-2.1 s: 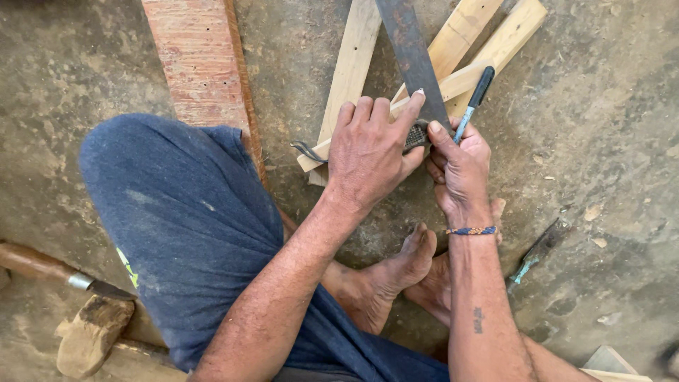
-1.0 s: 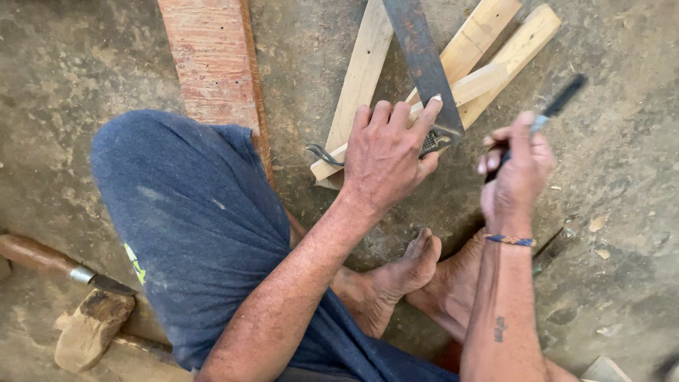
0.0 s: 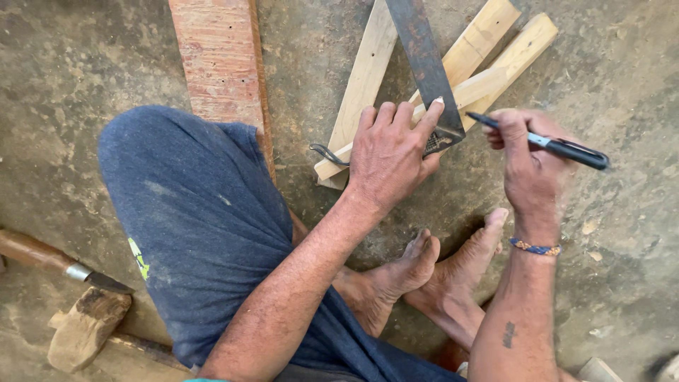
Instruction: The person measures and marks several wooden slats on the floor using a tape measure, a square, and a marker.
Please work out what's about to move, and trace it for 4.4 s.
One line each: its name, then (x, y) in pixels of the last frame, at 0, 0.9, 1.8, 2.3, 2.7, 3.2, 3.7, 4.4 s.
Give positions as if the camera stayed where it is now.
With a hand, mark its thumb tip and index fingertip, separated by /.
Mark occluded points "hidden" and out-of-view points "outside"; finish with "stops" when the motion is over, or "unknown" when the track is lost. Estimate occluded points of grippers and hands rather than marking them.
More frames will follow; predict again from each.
metal try square: (429, 70) (438, 66) (638, 167) stops
black marker pen: (538, 140) (483, 143) (600, 199) (433, 169) (431, 160) outside outside (403, 183)
blue tape measure: hidden hidden (329, 145) (382, 188) (404, 174) outside outside (398, 169)
narrow wooden slat: (418, 115) (432, 124) (416, 148) (419, 154) (419, 154) (426, 122) (427, 124) (420, 108)
left hand: (434, 157)/(437, 99) (441, 170)/(438, 88) (376, 133)/(356, 122) (358, 121)/(407, 106) (345, 136)/(410, 113) (361, 153)/(363, 143) (348, 124)/(364, 100) (381, 154)/(380, 164)
right hand: (498, 115)/(491, 123) (455, 141)/(454, 143) (574, 191)/(563, 201) (394, 223)/(412, 153) (391, 190)/(418, 158) outside outside (393, 189)/(396, 149)

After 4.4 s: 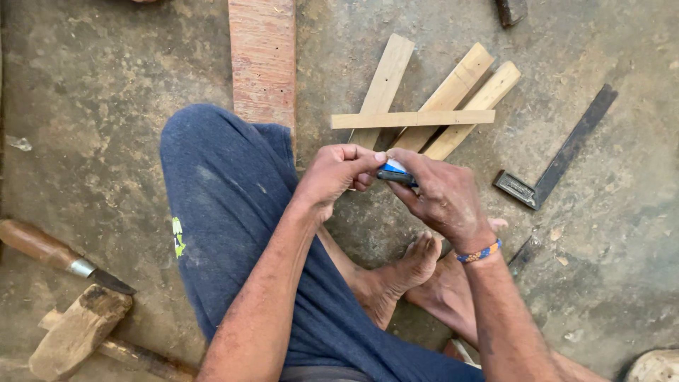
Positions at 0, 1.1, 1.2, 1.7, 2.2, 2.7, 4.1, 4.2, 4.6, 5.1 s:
black marker pen: (399, 177) (455, 126) (452, 125) (444, 126) (443, 126) (443, 126) stops
blue tape measure: (394, 168) (471, 106) (468, 106) (461, 107) stops
narrow wooden slat: (413, 119) (402, 103) (401, 102) (395, 102) (393, 102) (393, 99) (389, 97) stops
left hand: (380, 157)/(378, 167) (333, 117)/(327, 124) (333, 115)/(326, 121) (332, 119)/(323, 120) stops
right hand: (390, 183)/(394, 149) (473, 128)/(448, 109) (471, 128)/(446, 109) (466, 127)/(440, 109) (466, 128)/(438, 108) (467, 128)/(439, 108) (468, 135)/(438, 112) stops

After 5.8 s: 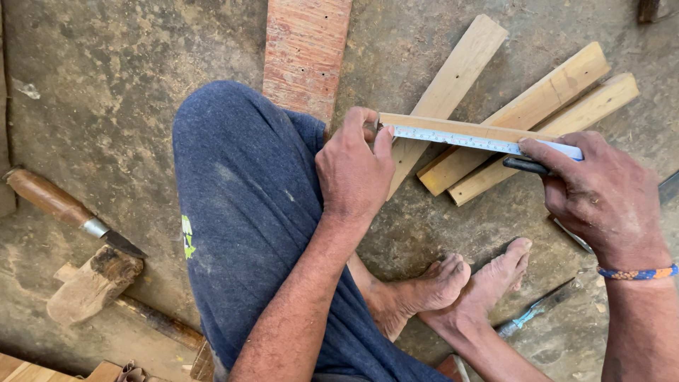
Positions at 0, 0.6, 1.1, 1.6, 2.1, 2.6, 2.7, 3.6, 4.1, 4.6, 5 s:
black marker pen: (528, 166) (529, 162) (532, 162) (530, 165) (540, 155) (551, 143) (547, 142) (530, 143) (531, 143) (533, 140) (558, 130)
blue tape measure: (560, 151) (561, 148) (561, 148) (545, 154) (535, 155) (497, 145) (494, 144) (474, 142) (475, 142) (477, 143) (521, 153)
left hand: (386, 132)/(373, 124) (467, 198)/(488, 151) (468, 194)/(488, 143) (474, 191)/(485, 143) (479, 186)/(488, 143) (490, 194)/(488, 164) (490, 193)/(487, 164) (490, 194)/(487, 169) (489, 193)/(488, 167) (488, 193)/(486, 166) (490, 189)/(489, 156)
right hand: (559, 178)/(529, 141) (557, 175)/(528, 136) (557, 176)/(531, 135) (549, 176)/(530, 135) (580, 153)/(592, 119) (499, 137)/(508, 129) (498, 138)/(506, 129) (484, 140)/(491, 128) (487, 139)/(495, 126) (487, 139)/(493, 127) (516, 111)/(513, 120)

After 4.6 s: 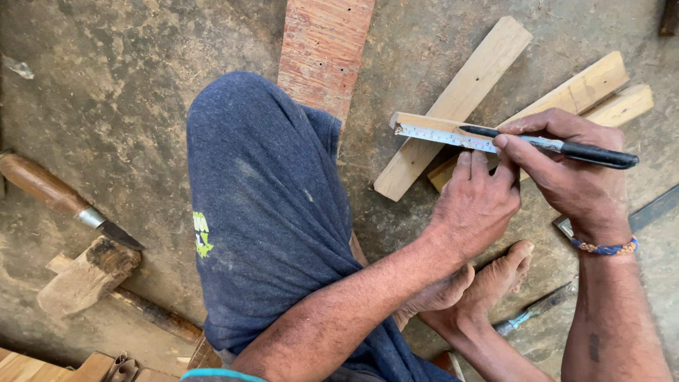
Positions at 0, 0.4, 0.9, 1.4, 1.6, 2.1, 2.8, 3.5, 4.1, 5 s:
metal try square: (647, 214) (647, 214) (647, 214) (647, 214) (647, 214) (652, 224) (675, 238) (509, 115) (498, 123) (485, 117)
black marker pen: (550, 144) (577, 135) (554, 160) (461, 222) (508, 229) (615, 257) (650, 294) (514, 220) (484, 203) (481, 201)
blue tape measure: (488, 146) (533, 158) (532, 156) (455, 235) (490, 242) (510, 246) stops
narrow wooden slat: (462, 127) (462, 127) (462, 127) (462, 127) (484, 133) (487, 133) (485, 131) (521, 142) (514, 141) (515, 138)
left hand: (499, 197)/(497, 170) (501, 192)/(501, 160) (484, 191)/(494, 155) (413, 229)/(411, 214) (416, 194)/(413, 163) (401, 178)/(404, 122) (431, 180)/(440, 140) (465, 257)/(504, 193) (443, 210)/(487, 178) (444, 200)/(488, 162)
right hand: (503, 143)/(509, 131) (536, 115)/(532, 124) (529, 173)/(550, 148) (452, 253)/(463, 228) (482, 251)/(503, 225) (580, 250)/(595, 262) (627, 269)/(650, 274) (494, 204)/(493, 195) (461, 191)/(462, 182) (460, 185)/(462, 184)

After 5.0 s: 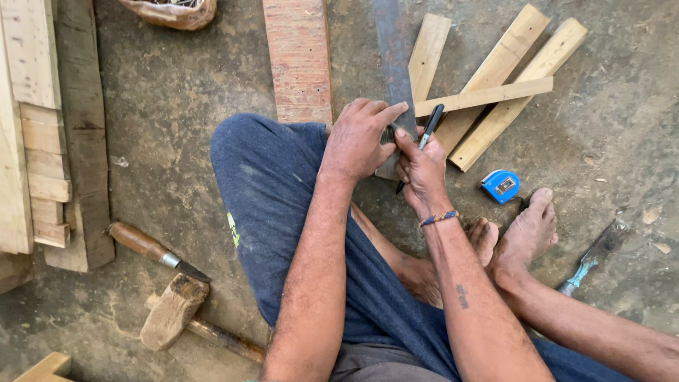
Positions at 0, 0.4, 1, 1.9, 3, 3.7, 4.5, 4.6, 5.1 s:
metal try square: (397, 80) (394, 81) (389, 82) (380, 82) (376, 81) (376, 80) (383, 66) (389, 65) (475, 48)
black marker pen: (424, 139) (421, 139) (421, 140) (497, 125) (446, 141) (454, 141) (422, 132) (400, 127) (533, 163)
narrow wooden slat: (467, 100) (465, 99) (463, 100) (449, 103) (445, 104) (442, 103) (455, 98) (459, 98) (451, 96)
left hand: (390, 144)/(402, 103) (385, 143)/(398, 104) (384, 143)/(396, 104) (379, 146)/(391, 108) (378, 145)/(389, 108) (375, 143)/(386, 107) (385, 138)/(390, 89) (378, 134)/(393, 90) (380, 135)/(381, 96)
right hand: (401, 131)/(407, 133) (399, 131)/(407, 131) (398, 132)/(403, 132) (495, 108)/(468, 131) (424, 127)/(424, 128) (434, 130)/(434, 121) (395, 133)/(413, 123) (380, 132)/(395, 126) (476, 108)/(483, 122)

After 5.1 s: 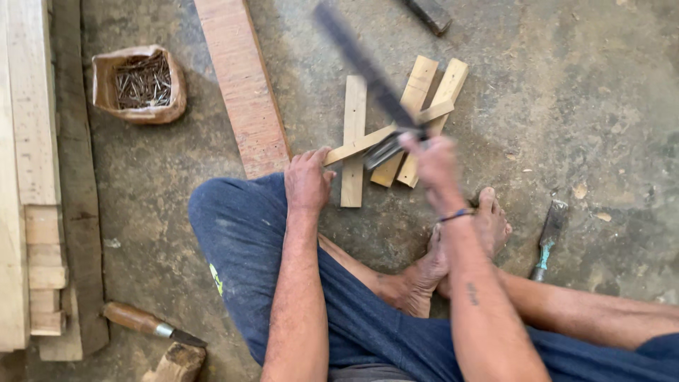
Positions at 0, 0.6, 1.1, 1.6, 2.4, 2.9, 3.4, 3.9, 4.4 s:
metal try square: (386, 98) (615, 134) (604, 134) (591, 131) stops
black marker pen: (468, 175) (598, 184) (586, 195) (587, 184) (571, 183) (565, 183) (565, 185) stops
narrow wooden slat: (382, 135) (382, 135) (381, 135) (376, 135) (369, 137) (366, 136) (368, 136) (372, 134) (375, 133)
left hand: (336, 176)/(329, 146) (327, 167)/(324, 150) (327, 166)/(323, 149) (328, 166)/(318, 145) (321, 159)/(310, 138) (325, 164)/(312, 139) (325, 164)/(313, 141) (324, 167)/(317, 143) (330, 164)/(319, 139)
right hand: (404, 140)/(414, 150) (593, 154)/(585, 161) (573, 170)/(570, 170) (564, 174)/(564, 178) (547, 185)/(553, 187) (542, 184)/(546, 186) (540, 185)/(543, 188) stops

